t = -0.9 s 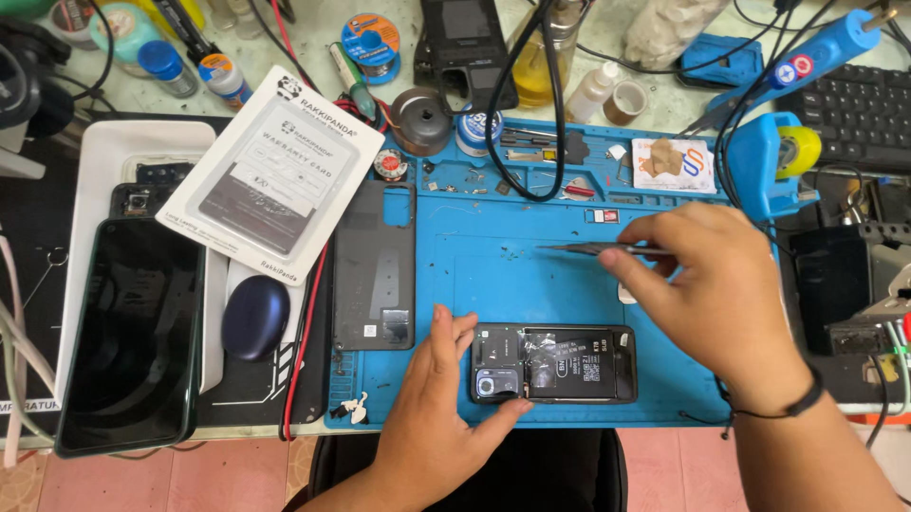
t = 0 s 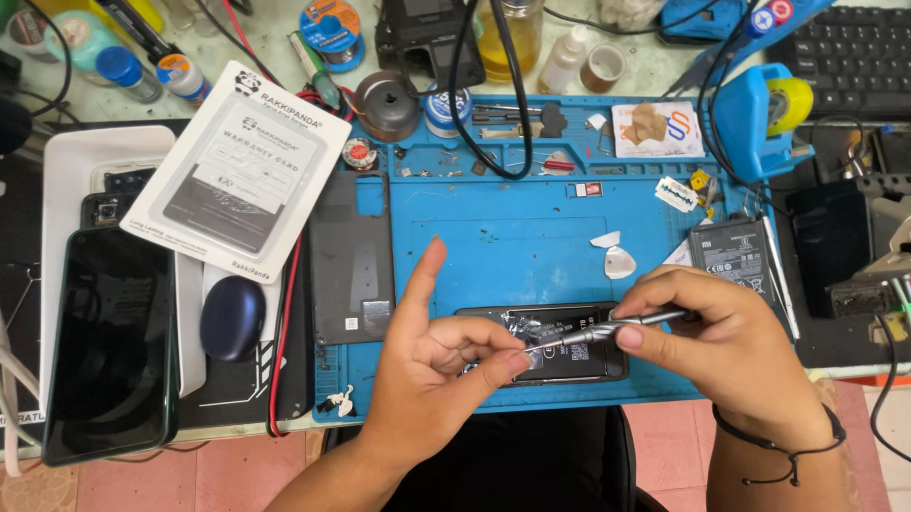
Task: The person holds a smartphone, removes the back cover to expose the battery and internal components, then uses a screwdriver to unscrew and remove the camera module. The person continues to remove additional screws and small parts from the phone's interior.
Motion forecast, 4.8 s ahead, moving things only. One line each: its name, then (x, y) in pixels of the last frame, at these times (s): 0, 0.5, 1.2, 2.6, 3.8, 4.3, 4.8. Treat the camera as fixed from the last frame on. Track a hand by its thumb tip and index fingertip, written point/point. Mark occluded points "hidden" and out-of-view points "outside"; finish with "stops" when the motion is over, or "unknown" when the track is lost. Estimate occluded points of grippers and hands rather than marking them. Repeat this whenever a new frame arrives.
silver precision screwdriver: (612, 329) (630, 363) (694, 361) (653, 354) (610, 293) (634, 328) (646, 353)
left hand: (513, 361)/(433, 244) (548, 382)/(499, 282) (626, 441)/(612, 319) (613, 422)/(619, 319) (511, 349)/(449, 285) (535, 354)/(426, 252) (549, 371)/(464, 265)
right hand: (627, 339)/(625, 318) (649, 367)/(660, 357) (698, 377)/(719, 356) (698, 388)/(706, 378) (625, 301)/(627, 286) (649, 344)/(650, 322) (655, 374)/(662, 341)

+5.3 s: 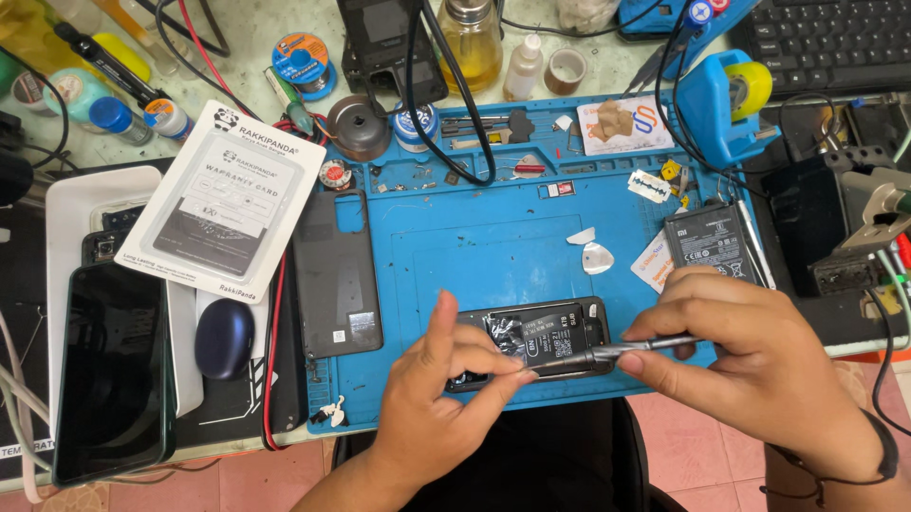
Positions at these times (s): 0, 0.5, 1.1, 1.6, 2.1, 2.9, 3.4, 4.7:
silver precision screwdriver: (612, 351) (676, 310) (647, 299) (640, 294) (643, 290) (593, 242) (536, 250) (550, 299)
left hand: (526, 378)/(447, 285) (596, 431)/(579, 332) (601, 433)/(600, 339) (599, 429)/(600, 338) (597, 424)/(601, 334) (601, 418)/(595, 341) (535, 372)/(517, 363) (480, 307)/(466, 271)
right hand: (632, 368)/(639, 343) (684, 320)/(705, 298) (656, 315)/(671, 293) (638, 307)/(638, 271) (650, 306)/(670, 274) (589, 267)/(608, 247) (536, 267)/(545, 244) (552, 313)/(564, 298)

